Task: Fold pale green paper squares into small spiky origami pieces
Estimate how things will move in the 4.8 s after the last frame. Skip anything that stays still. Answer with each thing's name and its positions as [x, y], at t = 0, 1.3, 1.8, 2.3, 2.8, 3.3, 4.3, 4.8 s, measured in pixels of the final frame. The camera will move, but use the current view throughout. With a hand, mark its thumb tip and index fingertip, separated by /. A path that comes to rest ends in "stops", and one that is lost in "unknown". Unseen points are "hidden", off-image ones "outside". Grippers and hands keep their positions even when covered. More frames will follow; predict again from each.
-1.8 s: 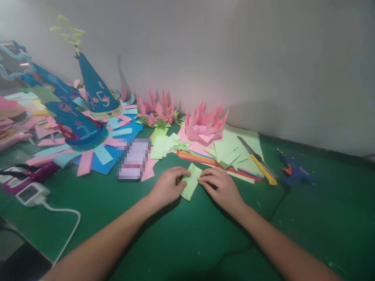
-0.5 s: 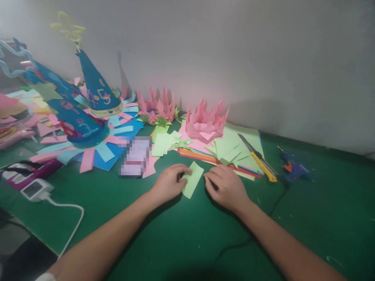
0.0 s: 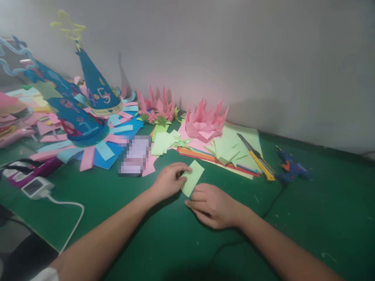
pale green folded paper: [192, 179] [195, 170] [194, 171] [192, 173] stops
left hand: [183, 178]/[192, 172] [184, 167]/[184, 168] [187, 179]/[186, 181] [186, 182]/[185, 183] [184, 180]/[182, 184] [183, 177]/[181, 181] [183, 177]/[186, 180] [183, 176]/[185, 179]
right hand: [193, 209]/[187, 211] [211, 169]/[206, 168] [206, 175]/[200, 176] [198, 184]/[197, 186] [199, 181]/[196, 181] [199, 178]/[195, 181] stops

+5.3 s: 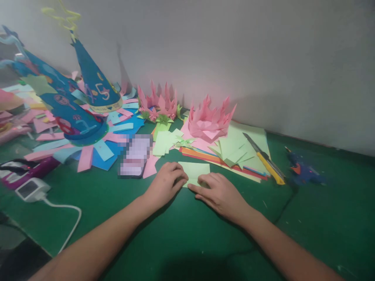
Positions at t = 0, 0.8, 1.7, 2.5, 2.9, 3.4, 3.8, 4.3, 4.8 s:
left hand: [186, 179]/[188, 182] [180, 182]/[189, 192] [187, 184]/[188, 185] stops
right hand: [196, 195]/[189, 187] [211, 189]/[210, 195] [202, 182]/[200, 161] [205, 179]/[199, 180] [206, 182]/[199, 182] [206, 181]/[198, 182] [206, 182]/[198, 182] [204, 185]/[196, 181] [207, 178]/[206, 182]

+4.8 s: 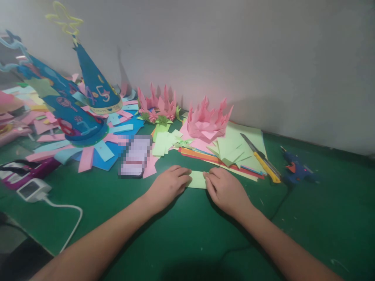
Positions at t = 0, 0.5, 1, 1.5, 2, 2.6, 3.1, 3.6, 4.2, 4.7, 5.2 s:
pale green folded paper: [196, 180] [192, 179] [191, 179] [191, 179] [191, 180] [195, 180] [198, 186] [200, 192] [203, 185] [199, 187] [197, 178]
left hand: [188, 182]/[190, 184] [187, 181]/[186, 181] [184, 181]/[184, 176] [184, 183]/[189, 180] [191, 189]/[190, 180] [191, 182]/[190, 180] [199, 186]/[195, 186] [200, 191]/[195, 192] [204, 193]/[198, 192] [201, 190]/[192, 191] [201, 188]/[195, 181]
right hand: [205, 178]/[205, 181] [198, 182]/[194, 174] [197, 183]/[195, 174] [194, 187]/[195, 182] [195, 187]/[194, 185] [201, 177]/[199, 180] [200, 179]/[203, 161] [197, 185]/[200, 186] [202, 179]/[204, 179] [214, 165]/[212, 169] [198, 183]/[201, 165]

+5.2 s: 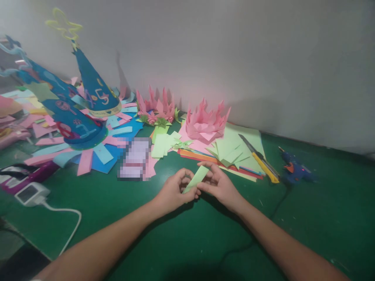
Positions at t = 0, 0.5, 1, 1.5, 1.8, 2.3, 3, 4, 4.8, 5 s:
pale green folded paper: [196, 180] [196, 180] [197, 182] [196, 184] [196, 184] [194, 182] [194, 179] [191, 172] [188, 187] [190, 188]
left hand: [200, 189]/[193, 182] [198, 189]/[193, 179] [191, 185]/[194, 186] [192, 185]/[196, 187] [193, 188]/[195, 190] [189, 185]/[192, 188] [183, 173]/[183, 171] [189, 176]/[183, 167] [192, 179]/[189, 175] [193, 180]/[187, 171]
right hand: [197, 185]/[199, 167] [210, 170]/[215, 158] [199, 182]/[199, 183] [200, 184]/[198, 185] [201, 185]/[200, 187] [200, 184]/[196, 182] [210, 177]/[207, 177] [201, 181]/[195, 178] [196, 186]/[194, 189] [200, 184]/[195, 187]

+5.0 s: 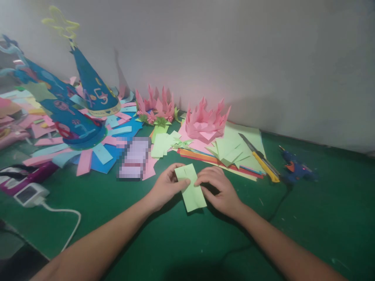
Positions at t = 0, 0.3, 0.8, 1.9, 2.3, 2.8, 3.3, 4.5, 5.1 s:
pale green folded paper: [190, 188] [189, 187] [192, 181] [195, 189] [195, 190] [195, 193] [191, 182] [192, 180] [192, 189]
left hand: [193, 180]/[187, 171] [190, 176]/[179, 164] [194, 184]/[197, 178] [195, 186]/[192, 180] [194, 187]/[193, 183] [196, 186]/[193, 187] [190, 175]/[184, 178] [189, 173]/[185, 176] [190, 178]/[190, 182]
right hand: [201, 184]/[195, 186] [198, 189]/[193, 189] [195, 186]/[199, 189] [198, 182]/[201, 187] [196, 182]/[202, 187] [197, 183]/[201, 188] [200, 179]/[202, 182] [191, 187]/[196, 198] [195, 183]/[200, 191]

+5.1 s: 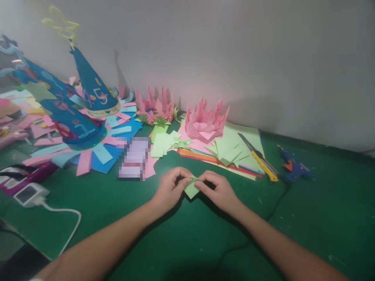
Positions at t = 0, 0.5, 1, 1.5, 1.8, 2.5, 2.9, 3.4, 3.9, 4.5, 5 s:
pale green folded paper: [192, 188] [194, 176] [195, 180] [200, 177] [203, 175] [194, 173] [195, 172] [193, 180] [194, 177] stops
left hand: [190, 177]/[189, 181] [196, 187]/[198, 181] [188, 191]/[196, 185] [183, 186]/[185, 185] [186, 183]/[184, 179] [186, 178]/[180, 179] [186, 180]/[187, 179] [186, 183]/[189, 182] [190, 182]/[189, 186] [188, 180]/[187, 182] [187, 178]/[186, 180]
right hand: [194, 183]/[199, 190] [196, 182]/[195, 182] [198, 188]/[196, 189] [204, 184]/[202, 185] [205, 182]/[205, 184] [209, 179]/[210, 179] [204, 178]/[204, 179] [197, 186]/[194, 188] [199, 182]/[200, 182] [198, 185]/[194, 184] [198, 185]/[195, 183]

